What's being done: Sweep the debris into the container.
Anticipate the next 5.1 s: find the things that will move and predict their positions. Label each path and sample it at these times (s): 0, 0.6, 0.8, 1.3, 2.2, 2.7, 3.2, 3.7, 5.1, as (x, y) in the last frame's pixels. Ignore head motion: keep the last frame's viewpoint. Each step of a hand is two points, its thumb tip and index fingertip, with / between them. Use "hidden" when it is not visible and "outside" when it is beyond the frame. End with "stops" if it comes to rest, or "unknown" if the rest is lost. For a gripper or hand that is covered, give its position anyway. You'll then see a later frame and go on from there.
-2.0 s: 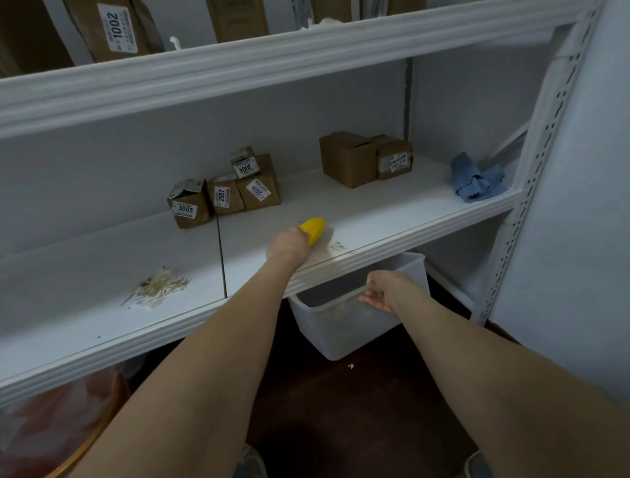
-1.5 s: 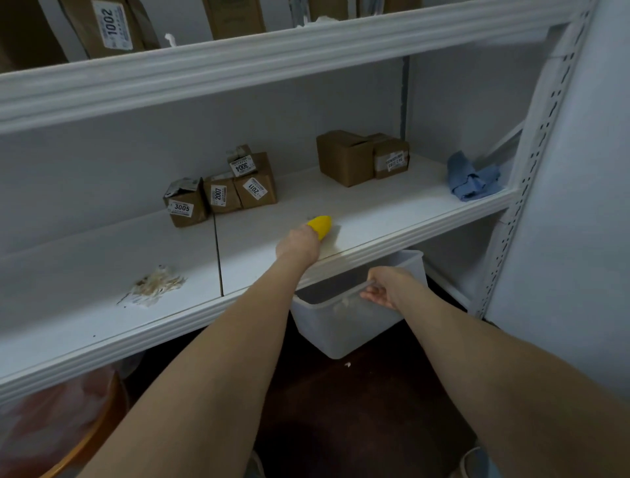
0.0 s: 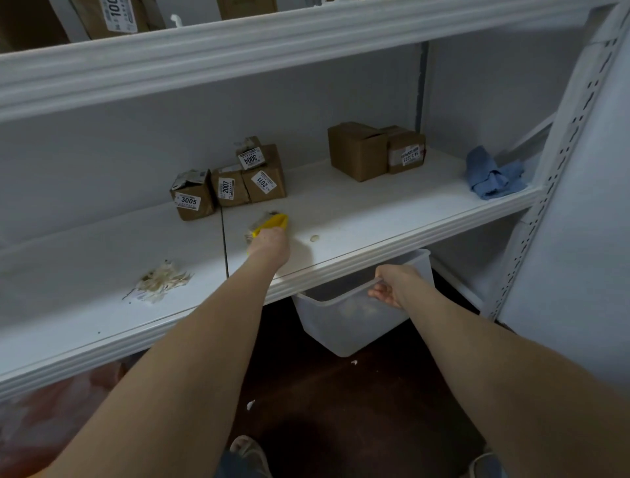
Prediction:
yellow scrub brush: (270, 227) (270, 239) (270, 239) (270, 239) (270, 239) (279, 228) (340, 229) (291, 230) (61, 289)
translucent plastic container: (359, 306) (354, 306) (354, 305) (359, 306) (358, 312) (349, 310) (339, 315) (304, 329) (171, 376)
clump of white paper scraps: (352, 307) (353, 299) (352, 300) (350, 303) (348, 308) (341, 305) (327, 303) (293, 320) (158, 361)
left hand: (272, 244)/(269, 234) (309, 233)/(304, 231) (306, 233)/(303, 228) (329, 244)/(331, 245) (326, 256)/(333, 256) (266, 250)/(264, 241) (325, 226)/(320, 231) (279, 236)/(279, 247) (64, 306)/(51, 302)
right hand: (376, 283)/(376, 282) (377, 279)/(376, 279) (378, 279)/(377, 280) (380, 285)/(379, 286) (377, 289)/(378, 290) (364, 290)/(364, 291) (355, 292)/(354, 293) (319, 303)/(317, 305) (193, 343)/(188, 349)

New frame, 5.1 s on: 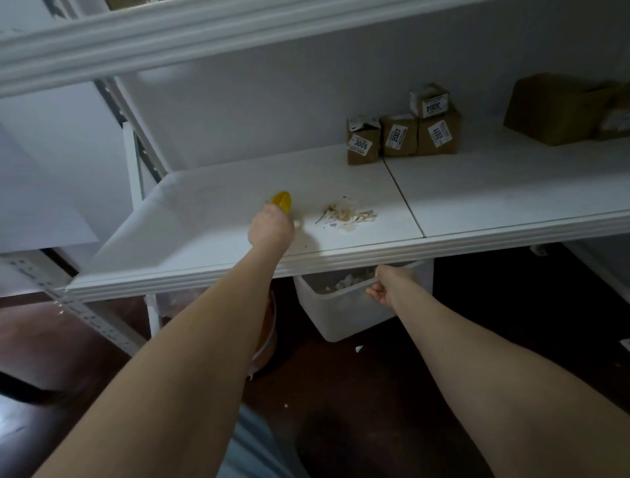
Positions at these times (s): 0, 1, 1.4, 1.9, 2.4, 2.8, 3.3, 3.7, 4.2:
yellow scrub brush: (282, 204) (317, 192) (357, 209) (330, 207) (310, 201) (311, 200) (339, 205) (353, 191) (346, 191)
translucent plastic container: (356, 299) (357, 298) (367, 298) (372, 298) (373, 299) (371, 298) (374, 303) (377, 301) (380, 302)
pile of tan and white scraps: (345, 215) (360, 213) (379, 224) (377, 224) (377, 224) (377, 224) (377, 225) (379, 223) (385, 229)
clump of white paper scraps: (345, 284) (351, 279) (358, 283) (361, 282) (363, 281) (361, 281) (363, 286) (369, 284) (372, 286)
left hand: (283, 218)/(269, 214) (310, 200)/(302, 200) (341, 209)/(341, 224) (319, 221)/(319, 222) (307, 208)/(299, 217) (306, 208)/(299, 215) (330, 209)/(324, 216) (342, 194)/(336, 201) (329, 197)/(326, 210)
right hand: (376, 276)/(376, 280) (381, 274)/(379, 277) (391, 275)/(388, 277) (396, 275)/(394, 279) (395, 272)/(392, 276) (394, 273)/(394, 276) (398, 278)/(397, 282) (402, 277)/(401, 281) (405, 279)/(404, 282)

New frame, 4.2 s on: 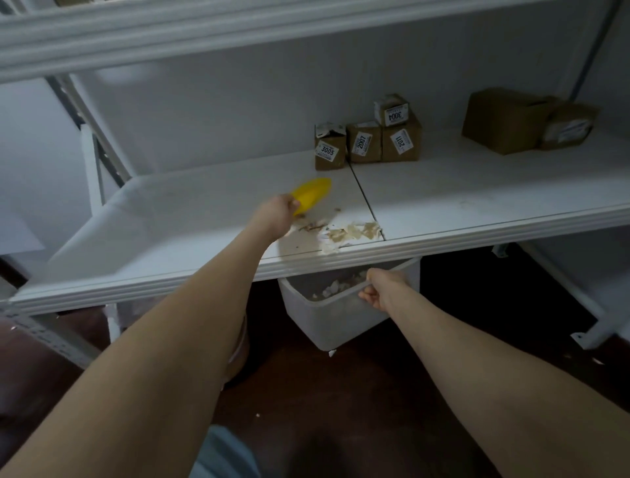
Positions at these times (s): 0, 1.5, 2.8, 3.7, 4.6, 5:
yellow scrub brush: (309, 195) (325, 203) (362, 234) (359, 238) (346, 227) (278, 228)
translucent plastic container: (344, 305) (350, 302) (355, 308) (355, 310) (358, 312) (349, 311)
left hand: (292, 201)/(290, 214) (315, 206)/(310, 213) (345, 232)/(340, 248) (341, 236)/(338, 258) (334, 227)/(333, 248) (285, 243)/(279, 229)

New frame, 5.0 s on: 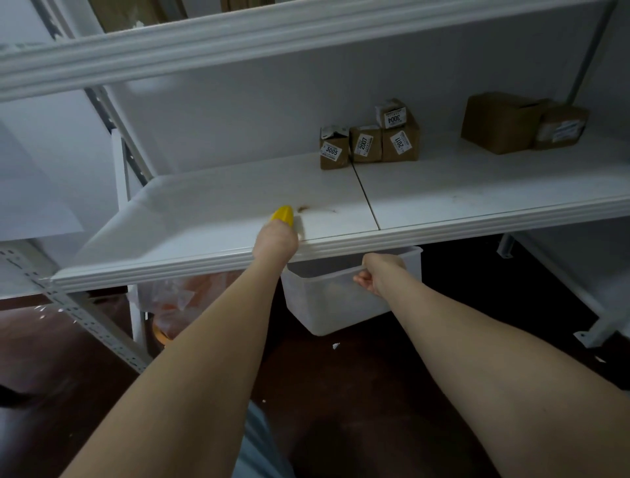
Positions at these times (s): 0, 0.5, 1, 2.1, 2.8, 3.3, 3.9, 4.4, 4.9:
yellow scrub brush: (282, 217) (321, 193) (365, 207) (395, 227) (414, 237) (423, 221) (437, 173) (398, 130) (380, 122)
translucent plastic container: (345, 292) (356, 290) (362, 287) (389, 288) (404, 296) (417, 298) (437, 253) (441, 187) (417, 163)
left hand: (288, 229)/(284, 218) (319, 201)/(313, 211) (349, 201)/(347, 220) (380, 221)/(377, 244) (401, 221)/(396, 247) (413, 208)/(406, 225) (418, 160)/(414, 179) (390, 142)/(385, 156) (372, 133)/(374, 142)
right hand: (363, 269)/(363, 268) (376, 266)/(375, 266) (385, 263)/(384, 264) (410, 265)/(410, 263) (438, 269)/(437, 272) (461, 257)/(464, 261) (512, 191)/(513, 193) (464, 167)/(457, 177) (418, 159)/(416, 160)

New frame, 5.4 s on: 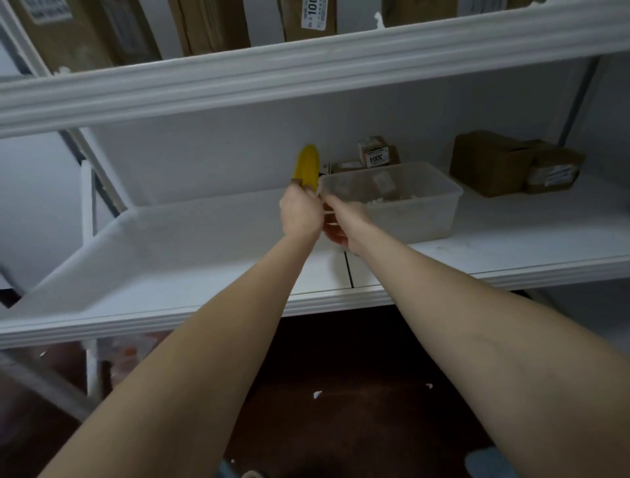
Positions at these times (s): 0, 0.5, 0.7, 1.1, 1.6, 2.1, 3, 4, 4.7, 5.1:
yellow scrub brush: (307, 169) (305, 224) (296, 227) (302, 230) (302, 229) (296, 228) (330, 246) (298, 230) (282, 244) (279, 247)
translucent plastic container: (392, 205) (392, 205) (392, 205) (392, 205) (392, 205) (392, 205) (392, 205) (392, 205) (368, 208) (364, 208)
left hand: (301, 186)/(305, 189) (250, 238)/(262, 231) (254, 259)/(254, 250) (272, 251)/(265, 252) (263, 250)/(266, 254) (270, 227)/(273, 226) (342, 191)/(343, 190) (302, 233)/(304, 237) (271, 246)/(265, 242) (331, 183)/(332, 174)
right hand: (318, 191)/(317, 210) (296, 229)/(304, 226) (305, 233)/(309, 233) (309, 241)/(308, 240) (305, 243)/(304, 244) (300, 238)/(303, 244) (321, 233)/(321, 231) (333, 207)/(334, 204) (328, 218)/(333, 206) (373, 211)/(382, 186)

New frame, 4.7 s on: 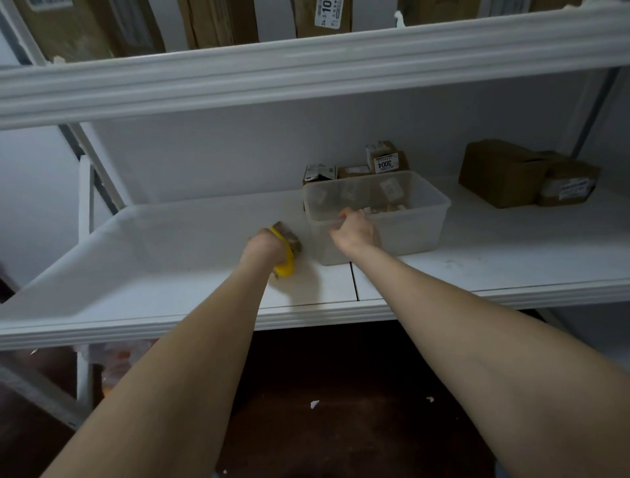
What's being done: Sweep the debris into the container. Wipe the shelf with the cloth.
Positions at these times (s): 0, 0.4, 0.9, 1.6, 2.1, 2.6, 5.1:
translucent plastic container: (376, 216) (372, 216) (347, 221) (347, 221) (347, 221) (347, 221) (304, 226)
blue cloth: hidden outside outside outside outside (546, 229) (440, 210)
left hand: (274, 252)/(268, 248) (341, 191)/(342, 180) (512, 211)/(517, 207) (581, 220)/(576, 209) (570, 215)/(572, 207) (522, 237)/(514, 244) (410, 192)/(406, 174)
right hand: (335, 226)/(340, 214) (383, 220)/(393, 194) (526, 220)/(525, 206) (612, 221)/(621, 202) (629, 238)/outside (525, 249)/(525, 243) (439, 212)/(447, 204)

